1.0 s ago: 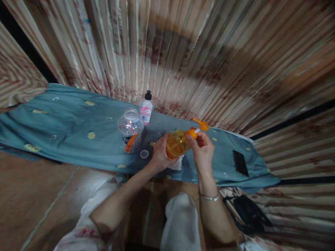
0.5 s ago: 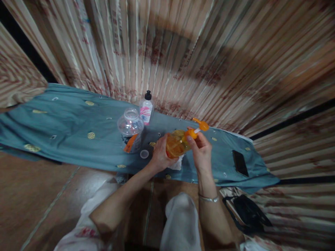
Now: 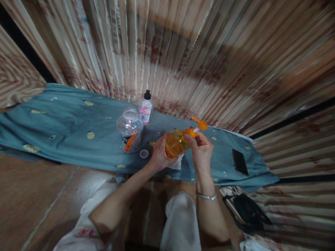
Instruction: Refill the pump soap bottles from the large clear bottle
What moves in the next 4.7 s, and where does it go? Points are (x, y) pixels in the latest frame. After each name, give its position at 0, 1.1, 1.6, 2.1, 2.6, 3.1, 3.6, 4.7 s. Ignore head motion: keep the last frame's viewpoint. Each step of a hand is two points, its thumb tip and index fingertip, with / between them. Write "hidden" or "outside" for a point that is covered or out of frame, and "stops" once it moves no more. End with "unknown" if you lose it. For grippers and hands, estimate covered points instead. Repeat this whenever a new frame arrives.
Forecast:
orange soap bottle: (176, 143) (167, 138) (169, 139) (171, 140) (173, 141) (174, 142) (177, 146) (179, 147)
orange pump head: (196, 128) (179, 110) (181, 112) (182, 114) (184, 116) (187, 120) (194, 128) (206, 124)
white tissue: (176, 163) (174, 154) (183, 152) (175, 162) (191, 140) (191, 144) (172, 132) (172, 137)
left hand: (177, 158)/(167, 134) (173, 149)/(162, 127) unknown
right hand: (186, 135)/(187, 132) (169, 160)/(170, 151) (184, 156)/(183, 155) (175, 161)/(173, 158) (189, 135)/(186, 128) (188, 147)/(187, 134) (187, 122)/(178, 126) (177, 132)/(175, 136)

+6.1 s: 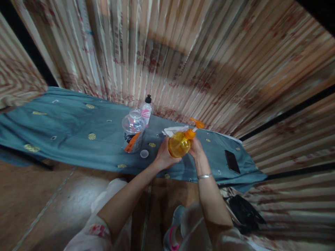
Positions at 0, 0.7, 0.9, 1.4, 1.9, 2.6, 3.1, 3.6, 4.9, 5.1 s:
orange soap bottle: (179, 144) (178, 141) (180, 142) (182, 148) (184, 147) (194, 121) (192, 118) hidden (191, 121) (191, 121)
orange pump head: (195, 128) (191, 124) (192, 126) (203, 127) (202, 124) (206, 107) (202, 104) hidden (203, 105) (203, 105)
white tissue: (174, 130) (190, 141) (190, 148) (198, 151) (197, 152) (204, 123) (201, 119) (206, 126) (174, 195) (171, 197)
left hand: (180, 158)/(174, 139) (177, 155)/(174, 140) (180, 157)/(175, 139) (176, 158)/(175, 139) (180, 159)/(177, 144) (191, 132)/(187, 120) (192, 127)/(188, 117) unknown
right hand: (186, 131)/(182, 134) (188, 144)/(189, 134) (183, 150)/(188, 139) (189, 150)/(190, 146) (186, 153)/(185, 149) (194, 127)/(196, 122) (194, 123)/(195, 118) (202, 129)/(202, 128) (180, 187)/(178, 184) (177, 191)/(177, 186)

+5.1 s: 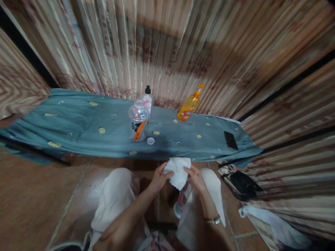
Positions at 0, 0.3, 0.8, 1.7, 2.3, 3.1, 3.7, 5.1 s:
white tissue: (178, 172) (174, 169) (174, 170) (181, 135) (175, 139) (177, 140) (181, 137) (181, 137)
small clear bottle with pink label: (147, 103) (147, 103) (147, 103) (147, 103) (147, 103) (147, 103) (147, 103) (168, 124)
black bottle cap: (148, 90) (148, 90) (148, 90) (148, 90) (148, 90) (148, 90) (148, 90) (176, 107)
left hand: (176, 173)/(173, 165) (174, 171)/(171, 164) (171, 165)/(170, 159) (165, 157)/(160, 152) (166, 157)/(160, 151) (166, 157)/(160, 151) (163, 158)/(157, 151) (172, 135)/(159, 118)
right hand: (182, 167)/(182, 164) (182, 165)/(182, 158) (182, 161)/(181, 154) (177, 136)/(178, 131) (177, 144)/(177, 137) (181, 142)/(185, 136) (164, 130)/(168, 123) (167, 125)/(171, 124)

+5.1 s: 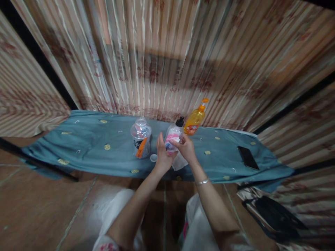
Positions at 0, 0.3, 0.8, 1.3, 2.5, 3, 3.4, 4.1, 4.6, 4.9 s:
small clear bottle with pink label: (173, 139) (173, 141) (176, 148) (177, 151) (175, 150) stops
black bottle cap: (180, 122) (179, 126) (183, 134) (185, 136) (182, 135) stops
left hand: (177, 152)/(163, 133) (178, 154)/(167, 134) (180, 158)/(171, 140) (181, 162)/(173, 144) (178, 160)/(171, 143) stops
right hand: (171, 141)/(176, 139) (171, 145)/(175, 142) (180, 137)/(183, 131) (181, 137)/(180, 136) (181, 138)/(183, 132) (181, 138)/(183, 132) (182, 137)/(184, 134) (179, 139)/(182, 133) (178, 139)/(183, 136) (181, 138)/(181, 133)

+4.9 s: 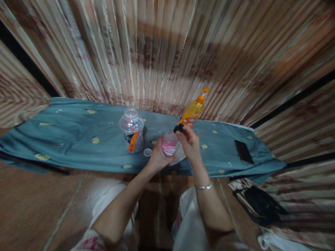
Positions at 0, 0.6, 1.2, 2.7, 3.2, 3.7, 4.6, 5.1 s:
small clear bottle with pink label: (170, 144) (168, 144) (167, 144) (167, 144) (169, 143) (162, 145) (157, 143) (168, 143)
black bottle cap: (178, 128) (176, 128) (176, 128) (176, 128) (184, 124) hidden hidden hidden
left hand: (172, 156)/(165, 136) (170, 156)/(163, 136) (170, 156)/(162, 136) (170, 156)/(162, 136) (170, 156)/(163, 137) (164, 158)/(156, 138) (161, 157)/(151, 137) (175, 159)/(161, 134)
right hand: (177, 132)/(177, 127) (172, 133)/(176, 129) (175, 131)/(174, 126) (172, 133)/(177, 126) (183, 127)/(182, 125) (163, 133)/(164, 128) (166, 152)/(162, 144) (162, 163)/(164, 150)

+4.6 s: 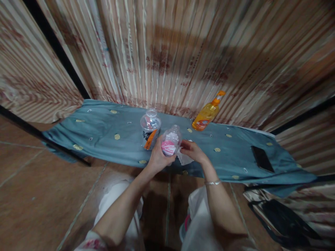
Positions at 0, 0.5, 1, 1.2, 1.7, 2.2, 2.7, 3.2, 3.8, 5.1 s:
small clear bottle with pink label: (171, 142) (181, 142) (203, 140) (201, 142) (200, 141) (200, 141) (200, 136) (214, 137) (209, 135) (191, 133)
large clear bottle with orange and black label: (151, 129) (151, 129) (151, 129) (151, 129) (148, 128) (149, 124) (157, 119) (166, 118) (175, 123) (158, 120)
left hand: (174, 155)/(166, 135) (188, 157)/(175, 133) (157, 146)/(153, 142) (145, 139)/(133, 131) (156, 143)/(143, 134) (154, 141)/(142, 133) (159, 142)/(149, 133) (165, 141)/(157, 131) (171, 147)/(165, 137) (144, 138)/(135, 129)
right hand: (178, 151)/(175, 143) (175, 161)/(177, 148) (196, 150)/(196, 146) (194, 151)/(195, 147) (193, 151)/(195, 148) (193, 150)/(195, 148) (192, 145)/(194, 142) (203, 145)/(206, 143) (200, 143)/(203, 142) (186, 144)/(191, 140)

